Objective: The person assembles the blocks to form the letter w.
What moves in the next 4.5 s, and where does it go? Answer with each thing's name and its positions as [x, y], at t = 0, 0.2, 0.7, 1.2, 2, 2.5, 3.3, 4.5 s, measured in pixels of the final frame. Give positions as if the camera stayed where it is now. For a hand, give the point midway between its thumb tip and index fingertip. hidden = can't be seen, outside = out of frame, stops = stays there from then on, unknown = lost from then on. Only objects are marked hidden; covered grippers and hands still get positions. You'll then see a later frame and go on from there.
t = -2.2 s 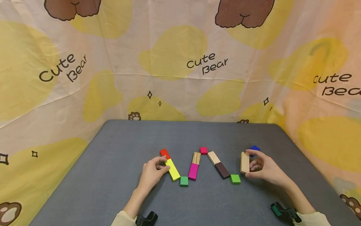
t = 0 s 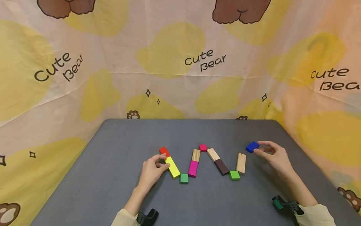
blue block: [252, 147] [252, 147] [252, 147] [252, 147] [251, 147] [252, 147] [247, 143] [244, 148]
right hand: [254, 148] [254, 146] [253, 147] [252, 148] [251, 149] [251, 148] [247, 143] [244, 146]

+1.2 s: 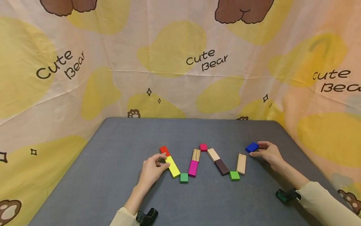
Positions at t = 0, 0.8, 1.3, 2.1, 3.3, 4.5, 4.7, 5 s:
blue block: [252, 148] [252, 147] [252, 147] [248, 143] [244, 148] stops
right hand: [252, 149] [251, 149] [251, 148] [248, 143] [244, 146] stops

